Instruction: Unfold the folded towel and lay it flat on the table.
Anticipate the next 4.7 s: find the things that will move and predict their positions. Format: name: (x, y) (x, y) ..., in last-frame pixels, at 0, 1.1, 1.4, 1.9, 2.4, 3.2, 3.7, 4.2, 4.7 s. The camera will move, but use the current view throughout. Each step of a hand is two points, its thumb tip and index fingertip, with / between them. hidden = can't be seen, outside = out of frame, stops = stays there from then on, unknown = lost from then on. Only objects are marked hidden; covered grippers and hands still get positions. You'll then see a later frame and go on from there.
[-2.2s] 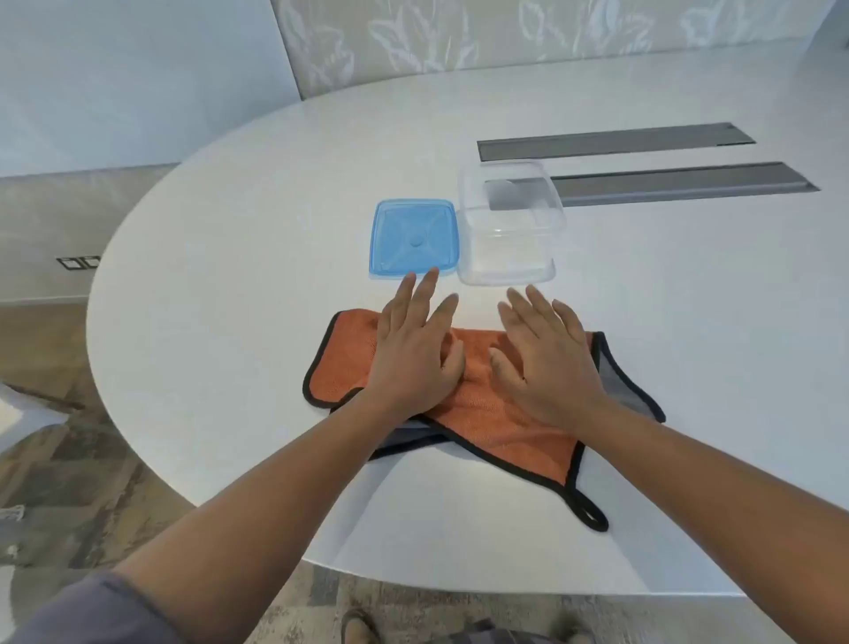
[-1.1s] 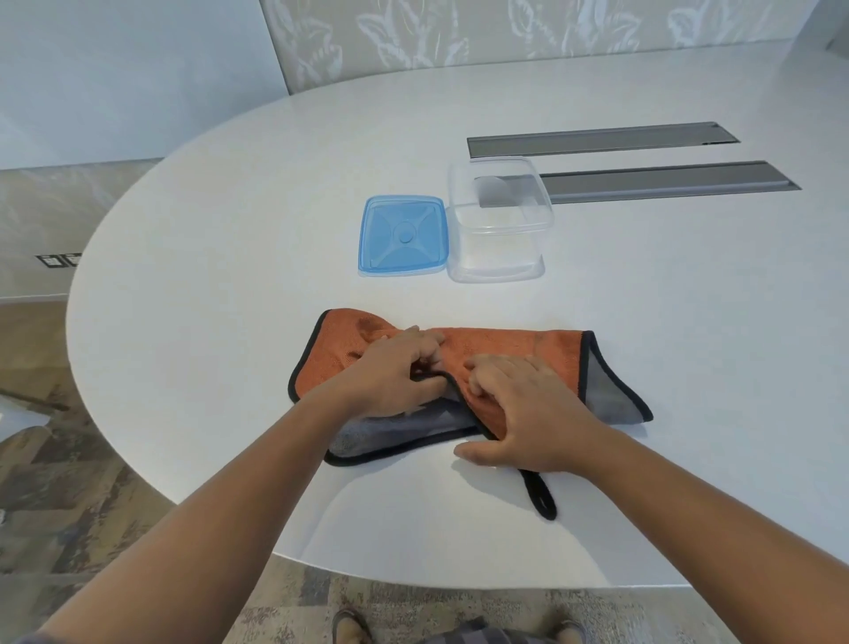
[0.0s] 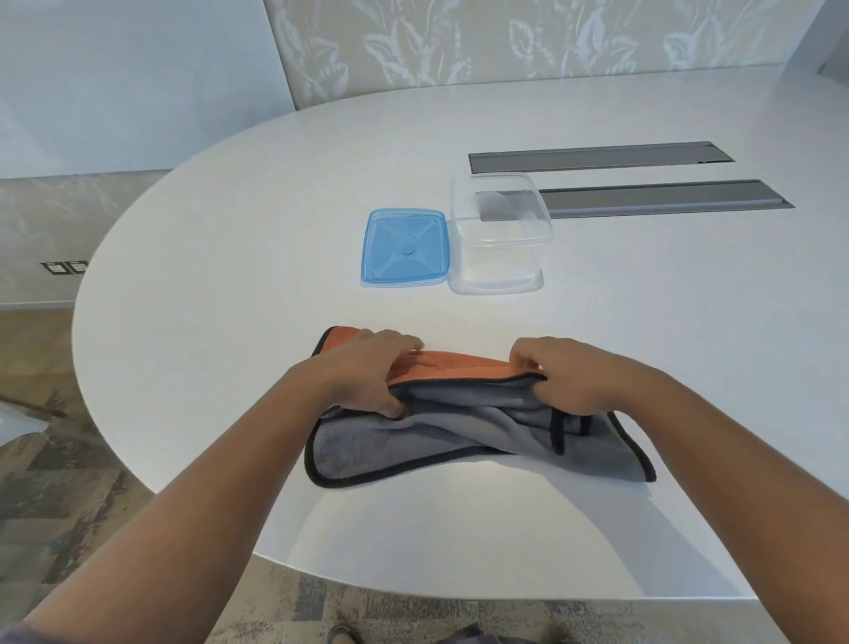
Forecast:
left hand: (404, 412)/(420, 347) (385, 410)/(401, 385) (447, 406)/(417, 407) (360, 350)/(337, 362) (366, 347)/(374, 311) (404, 353)/(385, 321) (497, 511)/(496, 377) (473, 411)/(437, 348) (477, 484)/(457, 375)
right hand: (539, 390)/(517, 380) (569, 401)/(543, 386) (541, 427)/(548, 398) (562, 331)/(578, 317) (568, 341)/(579, 299) (535, 345)/(534, 321) (523, 428)/(507, 340) (503, 402)/(512, 338) (479, 434)/(487, 360)

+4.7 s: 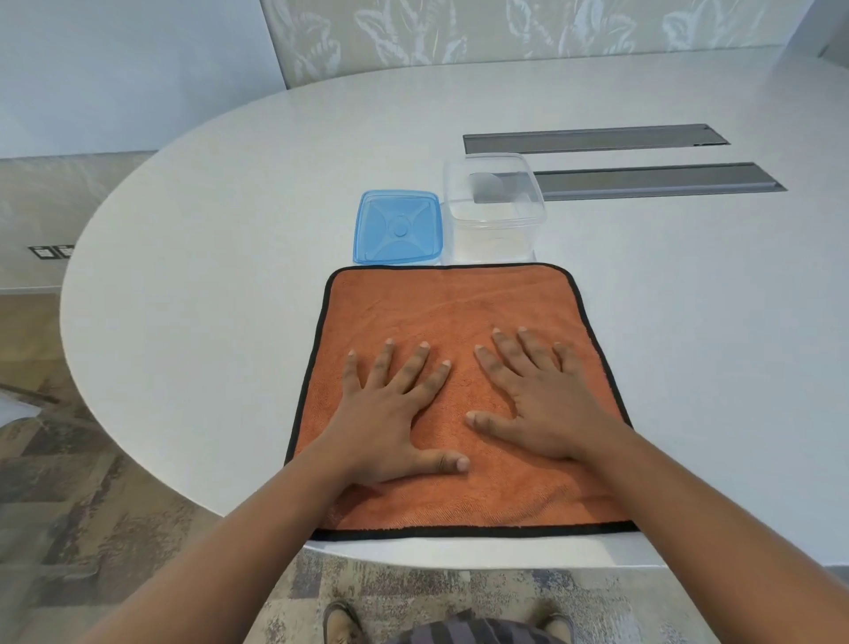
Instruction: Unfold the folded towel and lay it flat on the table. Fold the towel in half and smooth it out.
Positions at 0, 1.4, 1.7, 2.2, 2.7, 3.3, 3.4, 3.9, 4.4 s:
orange and gray towel with black trim: (458, 389) (460, 389) (459, 393) (459, 390) (453, 325) (448, 367) (448, 367) (457, 352) (461, 345)
left hand: (466, 461)/(448, 355) (373, 291)/(365, 274) (341, 290)/(335, 269) (341, 285)/(344, 281) (334, 243)/(329, 231) (337, 305)/(336, 274) (335, 321)/(327, 274) (363, 341)/(334, 292) (358, 322)/(334, 279)
right hand: (469, 412)/(478, 341) (517, 319)/(530, 316) (557, 293)/(552, 277) (561, 292)/(557, 289) (573, 226)/(562, 213) (574, 315)/(569, 288) (579, 330)/(563, 294) (562, 332)/(569, 294) (579, 303)/(573, 282)

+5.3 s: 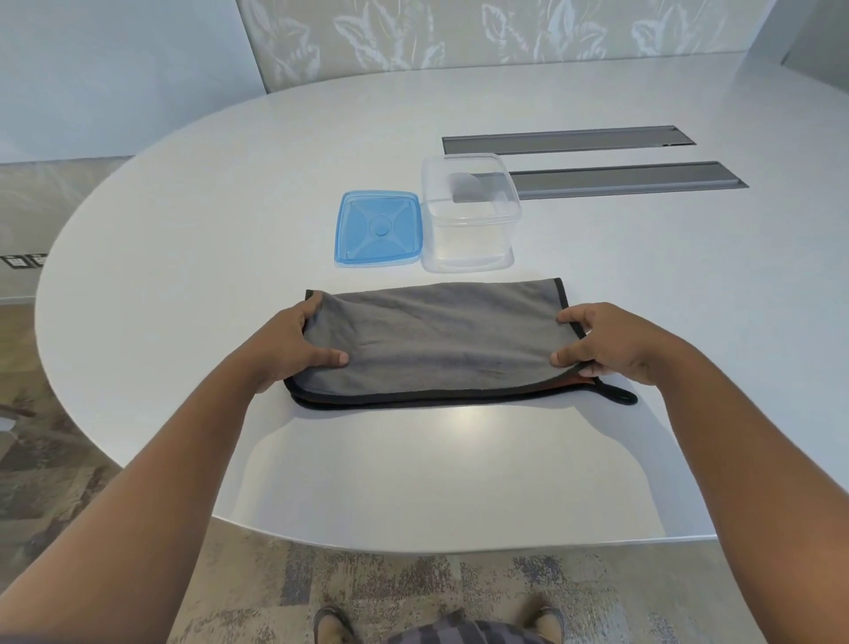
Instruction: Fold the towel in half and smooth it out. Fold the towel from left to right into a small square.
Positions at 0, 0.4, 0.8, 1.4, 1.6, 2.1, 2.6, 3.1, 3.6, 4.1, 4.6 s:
left hand: (349, 360)/(321, 293) (354, 348)/(332, 302) (322, 274)/(316, 285) (322, 280)/(308, 280) (321, 284)/(301, 264) (327, 305)/(329, 295) (449, 353)/(423, 303) (444, 333)/(426, 299) (397, 324)/(356, 288) (339, 317)/(304, 313) (314, 312)/(296, 303)
right hand: (554, 366)/(554, 321) (530, 332)/(555, 297) (550, 267)/(550, 274) (562, 282)/(555, 272) (557, 287)/(566, 267) (552, 285)/(560, 278) (466, 330)/(483, 295) (450, 319)/(455, 285) (472, 306)/(508, 274) (419, 283)/(438, 257) (410, 283)/(425, 263)

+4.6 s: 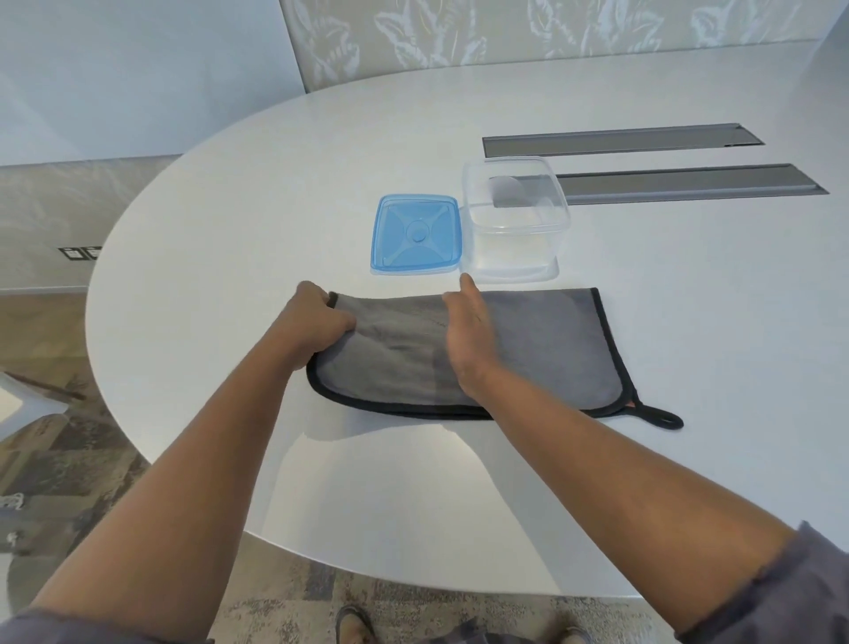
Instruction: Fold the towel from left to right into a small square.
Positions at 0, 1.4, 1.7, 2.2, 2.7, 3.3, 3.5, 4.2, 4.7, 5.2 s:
orange and gray towel with black trim: (467, 353) (519, 352) (522, 347) (515, 351) stops
left hand: (350, 323)/(333, 312) (515, 402)/(527, 312) (466, 387)/(496, 326) (442, 390)/(470, 333) (519, 315)/(500, 304) (534, 393)/(511, 312) (533, 395)/(507, 309) (524, 367)/(496, 307) (520, 362)/(496, 308) (518, 362)/(494, 309)
right hand: (451, 296)/(466, 274) (562, 325)/(546, 312) (581, 324)/(569, 313) (564, 333)/(559, 301) (548, 332)/(557, 284) (492, 363)/(521, 302) (494, 363)/(516, 304) (530, 360)/(521, 333) (559, 420)/(541, 403) (545, 408)/(520, 394)

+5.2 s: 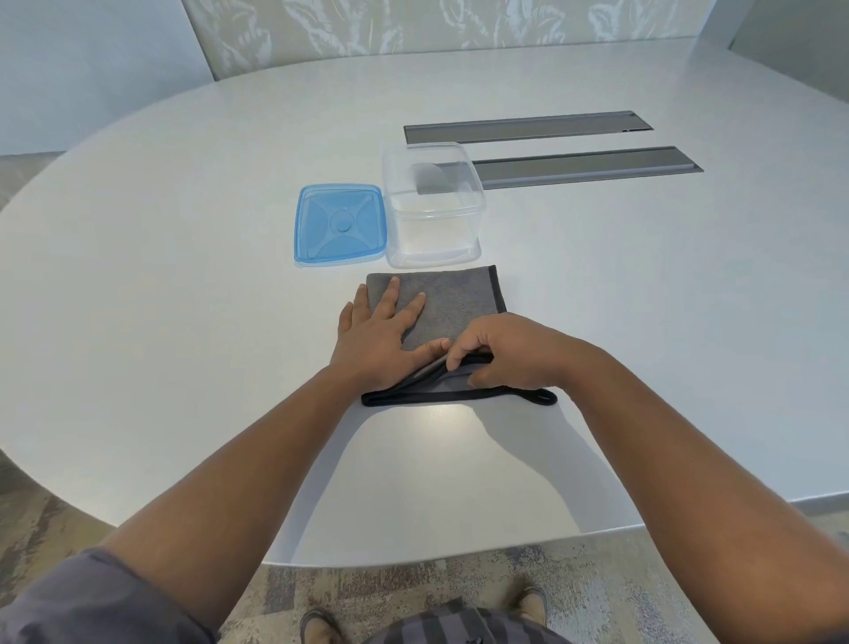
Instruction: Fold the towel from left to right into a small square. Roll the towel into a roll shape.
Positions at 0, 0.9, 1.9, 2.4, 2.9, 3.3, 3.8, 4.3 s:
orange and gray towel with black trim: (440, 335) (440, 335) (437, 336) (444, 338) (413, 334) (414, 327) (443, 328) (441, 330)
left hand: (445, 340)/(421, 292) (448, 342)/(421, 290) (422, 321)/(409, 287) (402, 303)/(374, 254) (371, 304)/(363, 271) (389, 261)/(361, 227) (459, 295)/(448, 262) (435, 289)/(427, 254)
right hand: (472, 380)/(448, 370) (465, 390)/(472, 364) (434, 309)/(471, 277) (404, 276)/(423, 255) (364, 288)/(372, 287) (388, 265)/(386, 269) (461, 267)/(423, 270) (444, 270)/(406, 279)

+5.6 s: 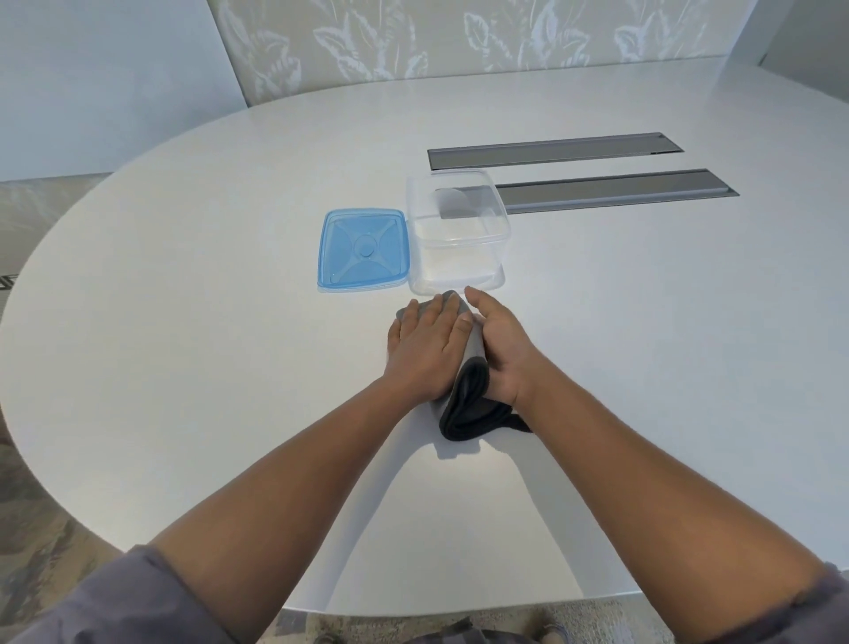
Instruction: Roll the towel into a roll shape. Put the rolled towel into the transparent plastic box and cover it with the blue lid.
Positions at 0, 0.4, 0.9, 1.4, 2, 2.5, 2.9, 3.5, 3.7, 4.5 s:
orange and gray towel with black trim: (462, 365) (459, 365) (456, 365) (456, 360) (455, 359) (453, 350) (454, 276) (456, 189) (459, 204) (453, 197)
left hand: (461, 316)/(450, 292) (497, 356)/(456, 297) (480, 357)/(455, 301) (460, 357)/(463, 328) (486, 365)/(455, 306) (458, 312)/(447, 305) (442, 233)/(438, 229) (437, 175)/(431, 136) (433, 199)/(447, 191) (447, 233)/(442, 185)
right hand: (456, 291)/(422, 309) (470, 308)/(473, 322) (433, 343)/(442, 303) (463, 337)/(469, 314) (466, 352)/(470, 316) (457, 348)/(472, 303) (467, 240)/(465, 268) (476, 181)/(466, 181) (477, 200)/(465, 183) (460, 218)/(464, 202)

